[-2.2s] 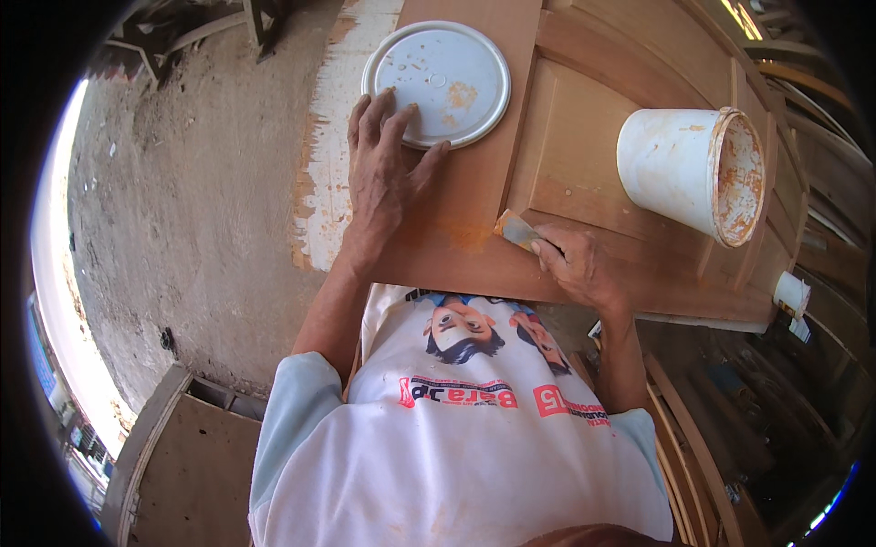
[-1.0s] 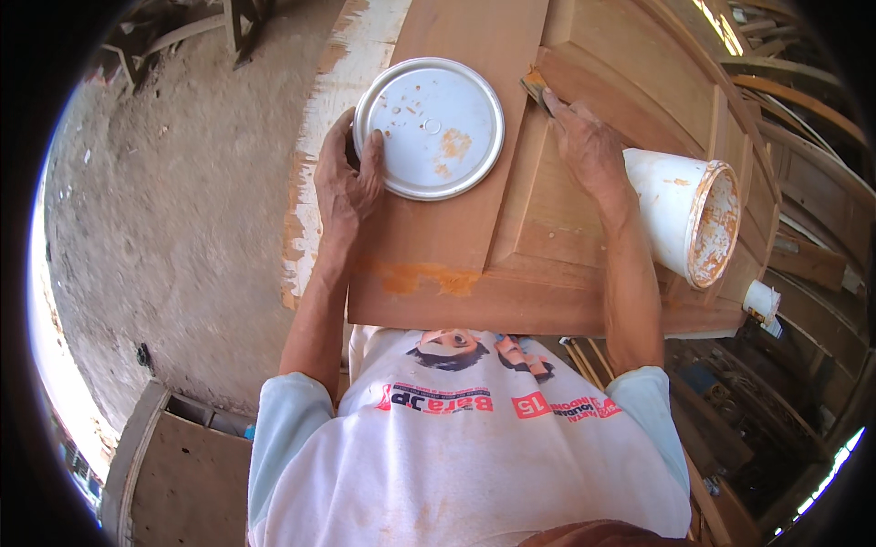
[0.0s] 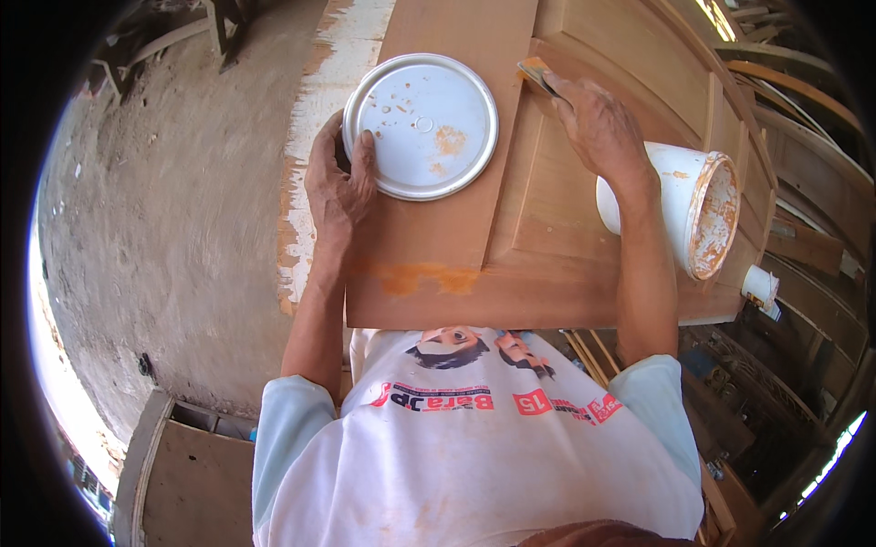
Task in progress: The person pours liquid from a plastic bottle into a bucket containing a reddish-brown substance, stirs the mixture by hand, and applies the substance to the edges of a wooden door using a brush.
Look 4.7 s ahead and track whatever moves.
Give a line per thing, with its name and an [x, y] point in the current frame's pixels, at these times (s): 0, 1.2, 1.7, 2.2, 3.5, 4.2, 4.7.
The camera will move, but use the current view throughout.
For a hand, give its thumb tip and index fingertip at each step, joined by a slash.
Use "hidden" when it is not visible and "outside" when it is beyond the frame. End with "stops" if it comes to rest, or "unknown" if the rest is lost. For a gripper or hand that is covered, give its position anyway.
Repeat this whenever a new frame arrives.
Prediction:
round white plastic lid: [420, 126] [419, 127] [418, 128] [417, 145] [364, 69] stops
putty knife with wooden handle: [539, 79] [533, 68] [505, 160] [472, 267] [512, 319] [527, 316] [518, 308]
left hand: [367, 133]/[342, 115] [364, 135]/[342, 119] [362, 124]/[343, 112] [348, 117]/[339, 103] [309, 80]/[291, 84] [311, 80]/[293, 81] [307, 79]/[298, 84]
right hand: [561, 108]/[552, 85] [551, 93]/[544, 74] [546, 87]/[556, 80] [497, 297]/[486, 268] [497, 336]/[509, 323] [521, 325]/[508, 327] [514, 323]/[514, 323]

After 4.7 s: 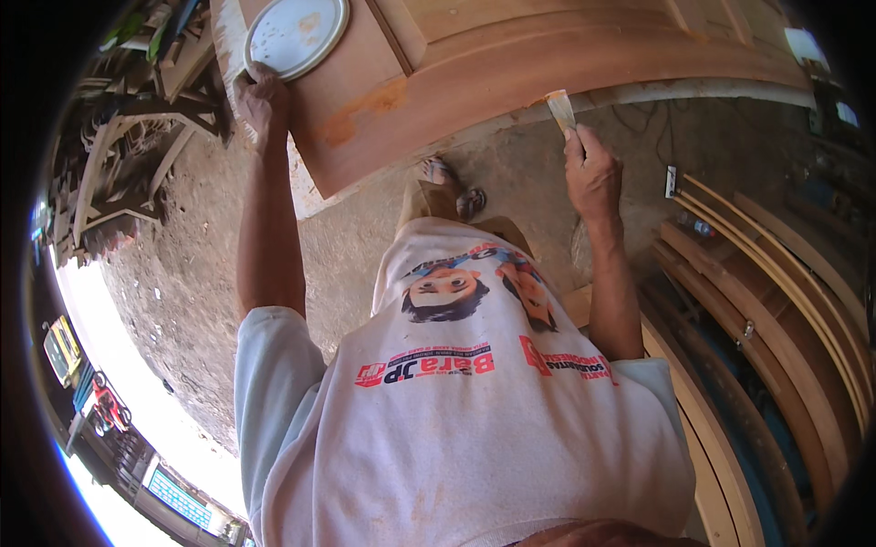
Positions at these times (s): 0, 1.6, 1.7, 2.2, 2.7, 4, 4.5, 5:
round white plastic lid: [297, 34] [326, 38] [326, 37] [326, 38] [320, 38] [301, 45] [242, 52] outside
putty knife with wooden handle: [564, 116] outside outside outside outside outside outside [600, 28]
left hand: [258, 65]/[259, 75] [305, 79]/[278, 71] [306, 78]/[277, 70] [308, 79]/[279, 69] [298, 80]/[272, 68] [260, 78]/[249, 76] [227, 83]/[231, 79] outside
right hand: [571, 133]/[574, 137] outside outside outside outside outside [667, 3]/[665, 18] [606, 35]/[602, 34]

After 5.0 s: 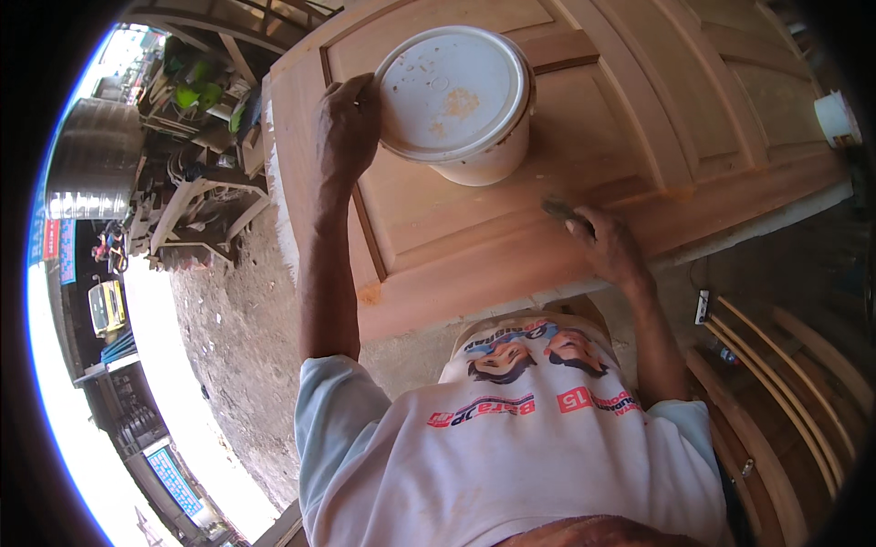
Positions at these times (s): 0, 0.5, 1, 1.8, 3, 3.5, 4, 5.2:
round white plastic lid: [450, 93] [442, 91] [442, 92] [451, 90] [470, 83] stops
putty knife with wooden handle: [565, 213] [549, 204] [567, 223] stops
small white bucket with label and handle: [836, 118] [836, 118] [836, 118] [836, 118] [836, 118] [836, 118] [836, 118] [785, 197]
left hand: [373, 82]/[370, 76] [372, 73]/[365, 74] [380, 65]/[376, 66] [382, 62]/[380, 61] [438, 28]/[388, 1] [718, 203]/[723, 179] [752, 213]/[756, 198] [683, 356]/[662, 334]
right hand: [570, 221]/[574, 213] [563, 223]/[565, 203] [531, 122]/[545, 79] [504, 52]/[504, 40] [746, 249]/[742, 240] [783, 251]/[777, 246] [845, 172]/[840, 168] [846, 200]/[835, 169]

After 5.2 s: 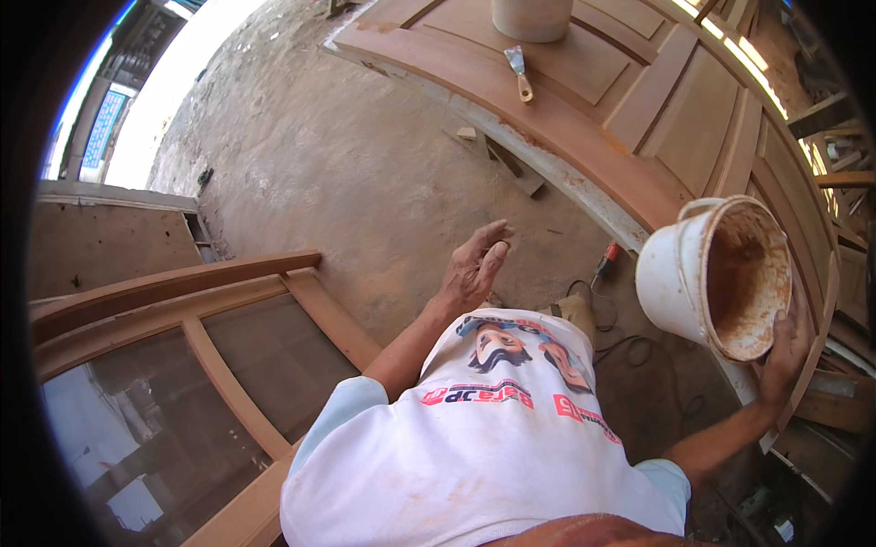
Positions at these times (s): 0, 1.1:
small white bucket with label and handle: [714, 278] [523, 134]
left hand: [500, 247]/[502, 222] [280, 338]/[274, 275]
right hand: [785, 315]/[789, 283] [607, 128]/[595, 87]

